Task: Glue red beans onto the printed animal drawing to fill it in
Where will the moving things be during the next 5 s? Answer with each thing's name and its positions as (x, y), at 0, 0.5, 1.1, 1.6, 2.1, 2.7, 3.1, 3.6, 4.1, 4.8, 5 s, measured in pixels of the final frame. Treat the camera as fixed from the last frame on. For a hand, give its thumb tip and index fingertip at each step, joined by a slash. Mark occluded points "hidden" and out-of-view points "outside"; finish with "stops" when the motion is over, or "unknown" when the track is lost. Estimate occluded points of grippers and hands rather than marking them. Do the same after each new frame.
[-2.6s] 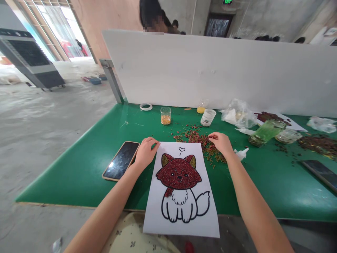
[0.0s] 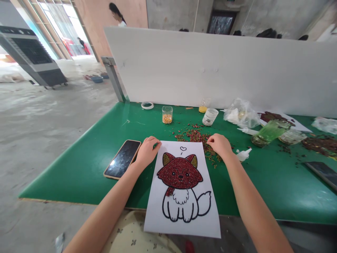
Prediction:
pinch of red beans: (207, 143) (198, 158) (179, 189) (180, 189) (178, 153) (176, 149) (173, 153) (181, 152) (185, 198) (180, 189) (182, 192)
left hand: (161, 143)/(162, 145) (161, 143)/(162, 146) (160, 143)/(162, 145) (160, 143)/(162, 145) (168, 148)/(169, 149) (173, 152)/(177, 151) (173, 153)/(174, 155) (168, 146)/(168, 146) (162, 140)/(162, 140) stops
right hand: (208, 142)/(208, 144) (209, 142)/(207, 143) (181, 189)/(179, 194) (183, 188)/(182, 192) (179, 150)/(181, 153) (176, 148)/(178, 150) (175, 153)/(173, 155) (182, 152)/(181, 154) (188, 197)/(184, 199) (185, 193)/(180, 191) (184, 192)/(183, 195)

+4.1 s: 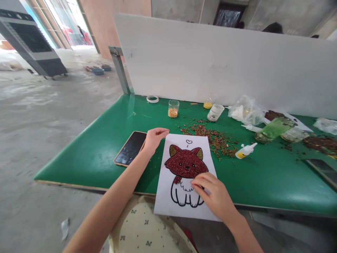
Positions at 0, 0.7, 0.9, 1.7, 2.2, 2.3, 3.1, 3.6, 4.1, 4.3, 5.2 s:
pinch of red beans: (192, 185) (187, 177) (188, 180) (180, 184) (179, 183) (179, 184) (176, 182) (177, 182) (177, 183) (177, 183) hidden
right hand: (195, 184)/(191, 186) (191, 180)/(187, 179) (191, 180)/(189, 182) (183, 183)/(183, 188) (182, 182)/(182, 187) (183, 182)/(183, 186) (180, 181)/(178, 184) (182, 180)/(179, 183) (182, 182)/(179, 185) (182, 182)/(179, 185) (207, 175)/(205, 170)

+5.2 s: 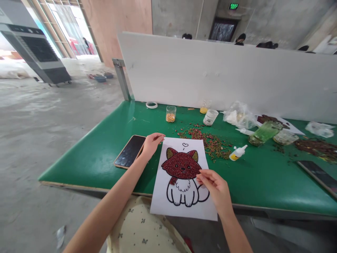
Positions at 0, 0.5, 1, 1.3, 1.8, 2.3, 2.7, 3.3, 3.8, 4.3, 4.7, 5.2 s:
red bean: hidden hidden hidden hidden hidden (182, 145) (181, 142) (188, 158) (186, 162) (178, 185) stops
left hand: (164, 136)/(165, 137) (163, 137)/(164, 138) (163, 140)/(165, 141) (167, 145)/(170, 144) (182, 145)/(181, 146) (181, 146)/(181, 147) (177, 143)/(182, 144) (190, 156)/(188, 148) (185, 160)/(186, 152) (153, 181)/(155, 178) (155, 188)/(160, 184) (156, 189)/(161, 184)
right hand: (201, 175)/(200, 172) (230, 170)/(234, 160) (245, 170)/(248, 162) (232, 171)/(229, 169) (233, 171)/(230, 170) (230, 172)/(228, 170) (231, 172)/(228, 169) (193, 161)/(190, 159) (189, 166)/(187, 166) (182, 185)/(181, 189) stops

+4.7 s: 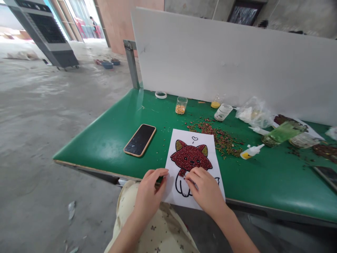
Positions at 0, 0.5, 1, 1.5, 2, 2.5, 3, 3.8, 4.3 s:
left hand: (164, 177)/(169, 174) (165, 178)/(170, 174) (165, 178)/(170, 174) (167, 184)/(176, 175) (170, 187)/(181, 176) (170, 187)/(182, 175) (169, 187)/(183, 175) (170, 186)/(181, 171) (170, 185)/(181, 169)
right hand: (189, 178)/(188, 182) (188, 179)/(187, 182) (189, 176)/(187, 181) (189, 178)/(187, 181) (189, 177)/(188, 181) (190, 176)/(188, 179) (187, 176)/(184, 178) (182, 191)/(185, 166) (185, 190)/(186, 168)

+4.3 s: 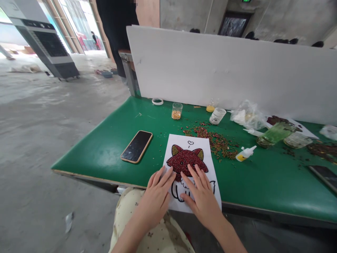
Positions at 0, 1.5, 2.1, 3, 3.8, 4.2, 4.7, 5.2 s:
red bean: hidden hidden hidden hidden hidden hidden (203, 133) (202, 142)
left hand: (166, 190)/(177, 174) (165, 183)/(170, 180) (171, 130)/(168, 141) (169, 132)/(165, 141) (170, 131)/(168, 140) (171, 131)/(168, 140) (171, 132)/(169, 140) (172, 138)/(173, 138)
right hand: (181, 195)/(181, 173) (200, 175)/(200, 167) (215, 129)/(209, 128) (203, 133)/(203, 135) (206, 132)/(205, 134) (205, 133)/(203, 136) (205, 133)/(203, 135) (204, 143)/(203, 144)

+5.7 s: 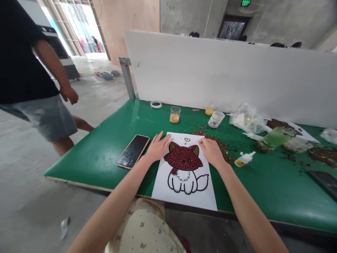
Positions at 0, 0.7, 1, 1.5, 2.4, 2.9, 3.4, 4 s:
red bean: (199, 143) (177, 178) (177, 177) (177, 176) (177, 174) (196, 168) stops
left hand: (169, 142)/(172, 136) (163, 145)/(167, 137) (163, 145)/(168, 138) (165, 149)/(170, 142) (165, 149)/(170, 142) (165, 149)/(171, 143) (164, 149)/(171, 143) (162, 147)/(169, 143)
right hand: (201, 144)/(199, 145) (178, 178)/(177, 183) (179, 176)/(179, 181) (180, 177)/(179, 181) (179, 175)/(178, 177) (197, 167)/(198, 171) stops

